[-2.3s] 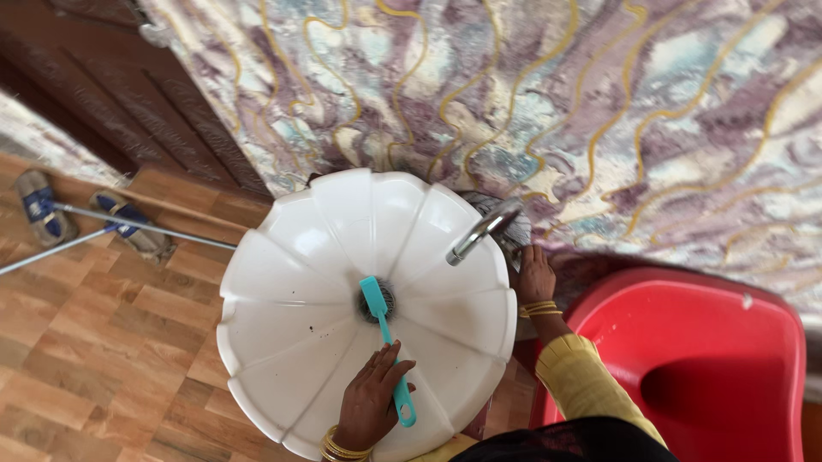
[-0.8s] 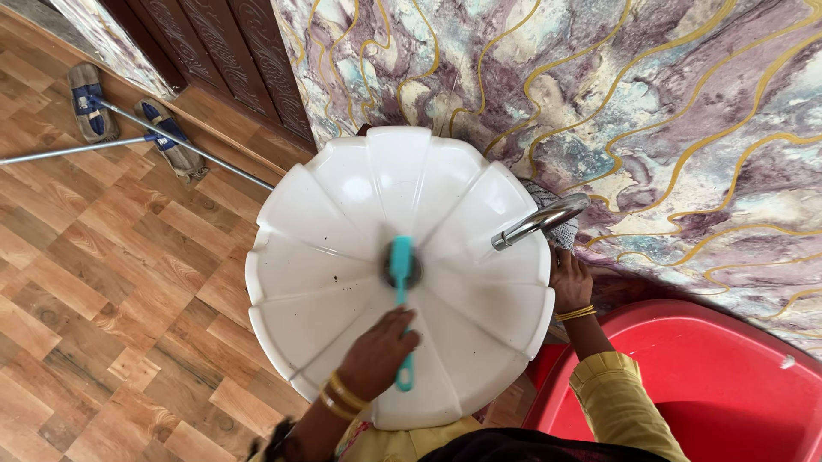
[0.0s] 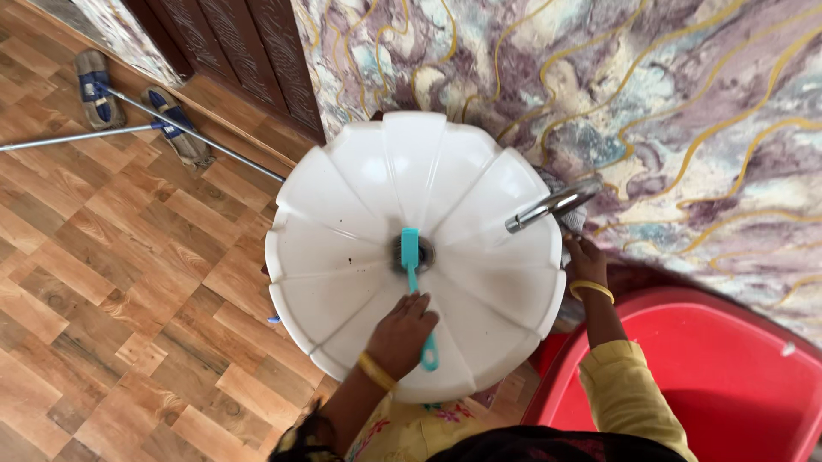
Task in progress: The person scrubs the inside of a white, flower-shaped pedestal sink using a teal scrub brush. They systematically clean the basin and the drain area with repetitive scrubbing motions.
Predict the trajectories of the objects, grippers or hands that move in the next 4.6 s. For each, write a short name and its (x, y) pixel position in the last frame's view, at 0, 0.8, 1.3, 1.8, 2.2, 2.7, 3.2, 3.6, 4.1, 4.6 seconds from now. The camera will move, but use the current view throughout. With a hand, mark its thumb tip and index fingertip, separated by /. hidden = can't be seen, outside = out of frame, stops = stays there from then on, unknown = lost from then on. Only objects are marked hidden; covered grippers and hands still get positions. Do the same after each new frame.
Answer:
teal scrub brush: (416, 296) (402, 304) (386, 268) (379, 270) (384, 266) (382, 275) (375, 299) (387, 267) (354, 308) (352, 277)
left hand: (423, 329)/(431, 317) (407, 334)/(422, 312) (390, 304)/(410, 283) (375, 291)/(395, 260) (377, 280)/(396, 257) (377, 288)/(399, 265) (371, 315)/(392, 289) (385, 286)/(404, 263) (351, 320)/(372, 306) (349, 290)/(372, 277)
right hand: (568, 237)/(561, 241) (396, 357)/(392, 334) (380, 320)/(380, 309) (365, 312)/(363, 303) (364, 307)/(363, 297) (367, 322)/(368, 311) (364, 356)/(365, 339) (369, 312)/(373, 294) (321, 347)/(329, 338) (312, 319)/(319, 304)

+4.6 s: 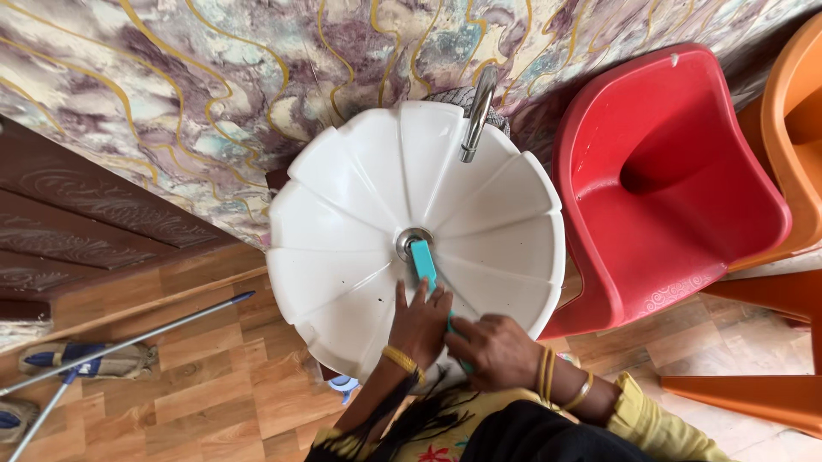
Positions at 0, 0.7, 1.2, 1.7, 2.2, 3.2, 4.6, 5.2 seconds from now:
teal scrub brush: (442, 307) (438, 296) (443, 309) (442, 309) (438, 295) (434, 292) (446, 282) (441, 289)
left hand: (441, 319)/(444, 294) (438, 309)/(441, 283) (444, 320)/(443, 299) (449, 327)/(447, 298) (441, 319)/(439, 287) (438, 308)/(436, 282) (398, 450)/(396, 461) outside
right hand: (461, 360)/(457, 345) (459, 342)/(455, 334) (468, 352)/(467, 344) (463, 360)/(457, 349) (461, 344)/(451, 333) (450, 335)/(445, 328) (456, 315)/(451, 305) (460, 318)/(456, 312)

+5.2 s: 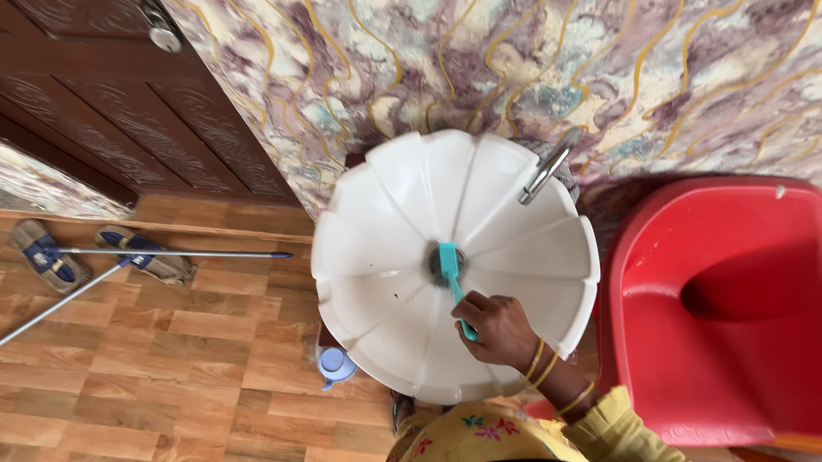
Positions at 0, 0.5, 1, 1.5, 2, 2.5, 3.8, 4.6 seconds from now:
teal scrub brush: (457, 293) (459, 290) (456, 292) (456, 293) (452, 325) (451, 312) (446, 306) (434, 319)
left hand: (365, 436)/(358, 452) (413, 399)/(393, 402) (458, 324)/(473, 290) (468, 315)/(474, 306) (461, 345)/(467, 337) (460, 340)/(466, 329) (464, 331)/(463, 315) (458, 337)/(455, 326)
right hand: (464, 326)/(462, 319) (470, 325)/(467, 317) (467, 332)/(468, 324) (471, 336)/(469, 325) (472, 369)/(472, 355) (464, 359)/(462, 346) (486, 343)/(476, 331) (478, 358)/(468, 339)

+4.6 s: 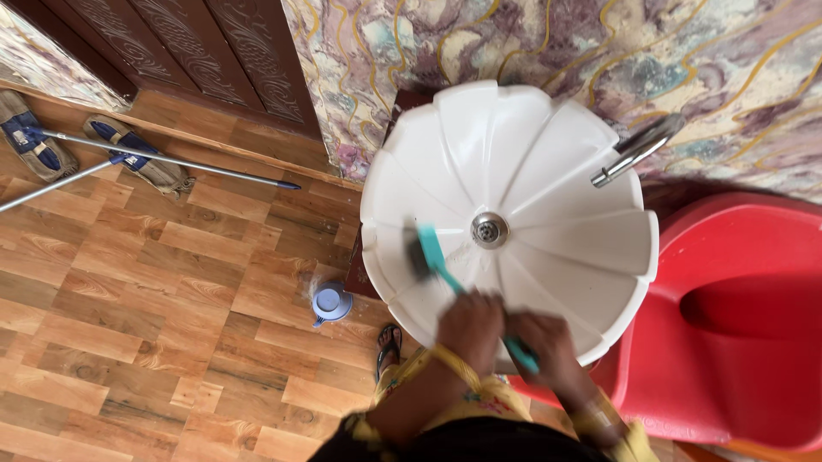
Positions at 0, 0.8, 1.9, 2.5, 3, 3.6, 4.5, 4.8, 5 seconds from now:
teal scrub brush: (470, 302) (456, 291) (440, 286) (424, 231) (429, 252) (444, 277) (453, 271) (453, 254) (446, 229)
left hand: (492, 325)/(490, 313) (479, 315)/(480, 304) (444, 302)/(447, 282) (431, 251)/(428, 243) (439, 269)/(433, 269) (463, 290)/(453, 271) (463, 284)/(459, 272) (462, 268)/(458, 264) (461, 246)/(456, 235)
right hand: (513, 352)/(507, 331) (502, 340)/(495, 325) (472, 334)/(454, 311) (448, 285)/(437, 263) (465, 300)/(456, 285) (488, 319)/(475, 310) (480, 317)/(471, 294) (487, 299)/(477, 276) (479, 285)/(468, 260)

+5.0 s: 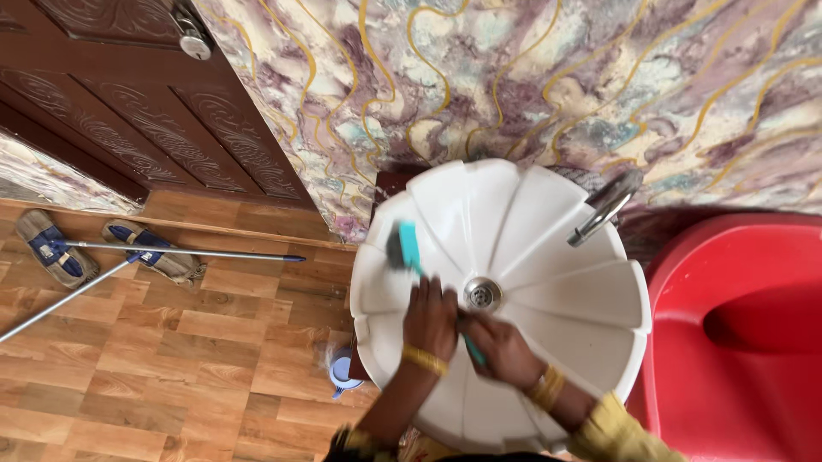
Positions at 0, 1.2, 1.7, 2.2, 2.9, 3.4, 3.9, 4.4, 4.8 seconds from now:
teal scrub brush: (438, 295) (441, 280) (453, 313) (462, 357) (468, 367) (532, 419) (610, 394) (588, 353) (576, 370)
left hand: (455, 309)/(449, 298) (460, 287)/(453, 276) (471, 326)/(465, 315) (482, 372)/(475, 365) (468, 386)/(472, 373) (527, 441)/(538, 426) (620, 411)/(608, 385) (606, 364)/(594, 348) (608, 389)/(577, 366)
right hand: (476, 348)/(461, 325) (476, 332)/(465, 315) (494, 366)/(478, 343) (500, 410)/(489, 392) (446, 417)/(453, 406) outside (662, 440)/(654, 432) (645, 388)/(627, 375) (658, 407)/(626, 386)

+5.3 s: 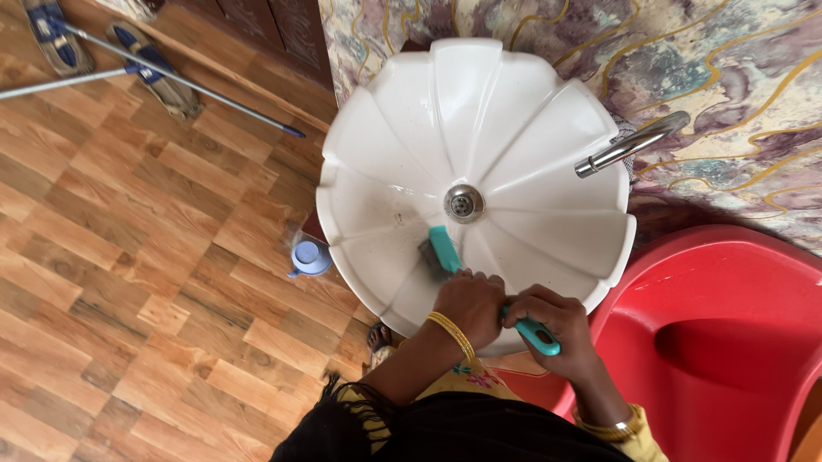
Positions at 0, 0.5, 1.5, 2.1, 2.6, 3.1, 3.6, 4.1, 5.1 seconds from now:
teal scrub brush: (487, 293) (492, 305) (538, 276) (555, 280) (584, 276) (594, 265) (572, 244) (552, 226) (582, 284)
left hand: (505, 310)/(489, 303) (504, 324)/(497, 315) (543, 297)/(538, 288) (554, 294)/(553, 283) (579, 298)/(570, 279) (590, 284)/(587, 257) (573, 267)/(566, 237) (558, 254)/(546, 223) (579, 293)/(571, 272)
right hand: (517, 323)/(511, 319) (522, 352)/(504, 338) (570, 330)/(574, 313) (591, 317)/(591, 306) (635, 327)/(638, 309) (632, 288)/(649, 281) (610, 274)/(619, 261) (588, 263)/(595, 250) (627, 309)/(636, 298)

